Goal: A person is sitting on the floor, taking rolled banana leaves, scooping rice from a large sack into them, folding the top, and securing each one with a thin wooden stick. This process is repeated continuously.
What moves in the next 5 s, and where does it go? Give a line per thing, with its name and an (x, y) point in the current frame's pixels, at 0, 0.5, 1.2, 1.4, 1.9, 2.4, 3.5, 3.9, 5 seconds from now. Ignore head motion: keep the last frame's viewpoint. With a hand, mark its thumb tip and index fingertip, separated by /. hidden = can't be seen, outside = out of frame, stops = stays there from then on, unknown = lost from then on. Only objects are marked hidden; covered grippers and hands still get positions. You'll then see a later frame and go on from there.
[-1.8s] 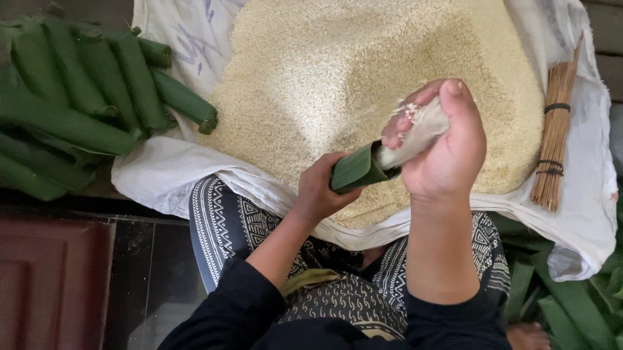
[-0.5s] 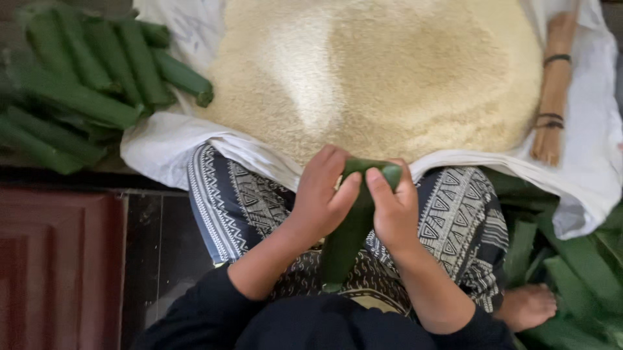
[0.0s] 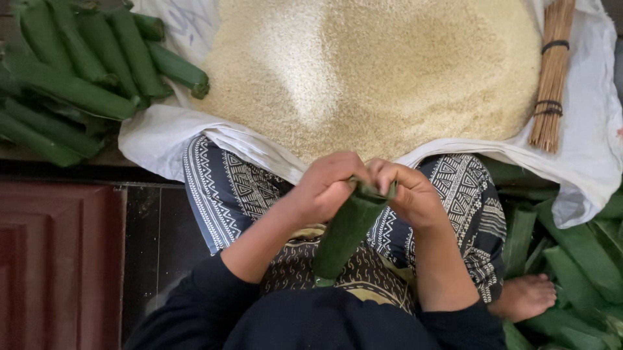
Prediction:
rolled banana leaf tube: (349, 231) (344, 221) (346, 226) (343, 230) (331, 223) (335, 229) (343, 239) (338, 229) (339, 222)
thin wooden stick: hidden hidden hidden hidden hidden (375, 190) (392, 198) (408, 188) (372, 173)
left hand: (353, 182)/(371, 186) (348, 174)/(365, 169) (356, 187)/(358, 179) (373, 203)/(367, 185) (352, 186)/(342, 180) (350, 189)/(349, 178) (380, 211)/(377, 204) (370, 201)/(373, 194) (340, 159)/(350, 172)
right hand: (394, 196)/(382, 197) (386, 176)/(373, 180) (368, 196)/(365, 183) (381, 182)/(378, 167) (397, 143)/(394, 142) (387, 195)/(375, 181) (402, 210)/(389, 206) (427, 206)/(411, 189) (374, 185)/(372, 180)

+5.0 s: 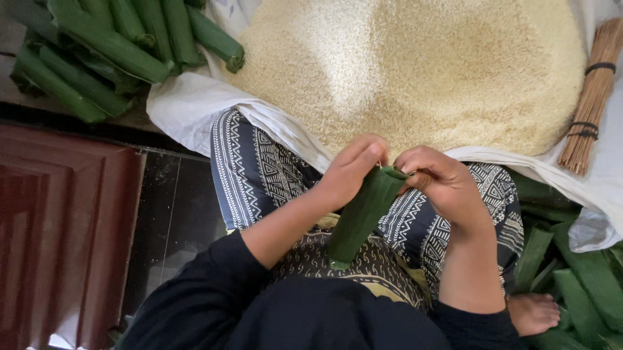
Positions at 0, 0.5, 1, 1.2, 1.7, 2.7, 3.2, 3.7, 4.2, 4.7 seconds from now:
rolled banana leaf tube: (365, 216) (356, 210) (369, 177) (400, 174) (251, 69) hidden hidden hidden outside outside
rolled banana leaf tube: hidden hidden hidden hidden hidden hidden outside (554, 189) (318, 85) (375, 109)
thin wooden stick: (399, 172) (407, 124) (423, 122) (405, 115) (413, 141) stops
left hand: (376, 152)/(383, 167) (380, 152)/(398, 135) (386, 153)/(406, 139) (377, 136)/(396, 118) (274, 93)/(242, 72) (355, 100)/(345, 68) (552, 281)/(577, 279) (534, 230)/(547, 185) (342, 118)/(323, 99) (374, 136)/(363, 103)
right hand: (405, 183)/(403, 178) (384, 192)/(391, 172) (375, 179)/(385, 170) (439, 158)/(443, 151) (293, 131)/(291, 106) (511, 213)/(512, 205) outside (484, 228)/(520, 223) (393, 121)/(353, 133) (471, 11)/outside

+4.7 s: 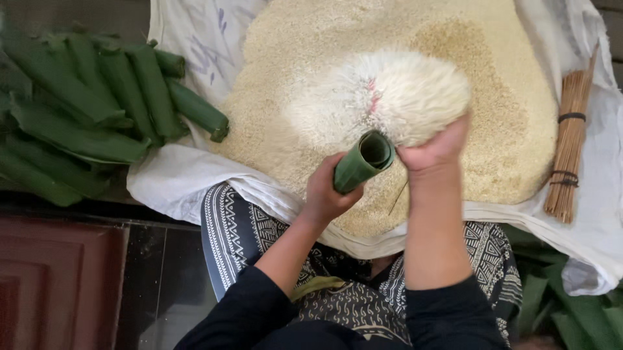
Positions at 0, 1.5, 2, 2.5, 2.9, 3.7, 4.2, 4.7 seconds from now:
rolled banana leaf tube: (362, 163) (387, 169) (388, 249) (375, 290) (379, 295) (367, 280) (356, 267) (366, 278)
thin wooden stick: (397, 198) (397, 198) (397, 198) (397, 198) (397, 198) (397, 198) (401, 181) (397, 229)
left hand: (363, 189)/(350, 159) (371, 193)/(340, 151) (398, 280)/(388, 238) (381, 244)/(390, 246) (377, 246)/(397, 245) (374, 230)/(378, 223) (366, 221)/(367, 214) (384, 232)/(382, 222)
right hand: (449, 80)/(415, 64) (405, 182)/(417, 187) (430, 219)/(434, 197) (402, 248)/(402, 243) (426, 260)/(411, 261) (392, 239)/(387, 228) (393, 183)/(396, 185) (401, 240)/(402, 238)

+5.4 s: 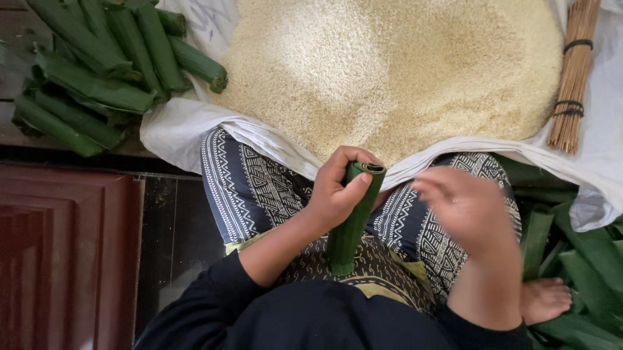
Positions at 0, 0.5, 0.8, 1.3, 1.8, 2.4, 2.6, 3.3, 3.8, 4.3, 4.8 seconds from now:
rolled banana leaf tube: (353, 218) (359, 223) (363, 228) (361, 229) (356, 223) (348, 215) (350, 212) outside (92, 58) stops
thin wooden stick: (394, 171) (406, 182) (406, 191) (406, 196) (405, 179) (371, 163) hidden hidden hidden hidden hidden
left hand: (369, 180)/(370, 170) (388, 189)/(385, 176) (395, 198)/(393, 183) (397, 204)/(397, 200) (381, 183)/(384, 178) (352, 137)/(362, 141) (370, 146)/(375, 143) (113, 28)/(16, 2) (103, 69)/(63, 62) (390, 130)/(398, 93) (547, 271)/(576, 261)
right hand: (426, 184)/(421, 193) (424, 196)/(406, 173) (414, 199)/(407, 184) (424, 207)/(406, 198) (426, 185)/(414, 170) (379, 173)/(374, 167) (363, 182)/(370, 164) (351, 155)/(355, 134) (403, 161)/(405, 148) (542, 225)/(545, 217) outside

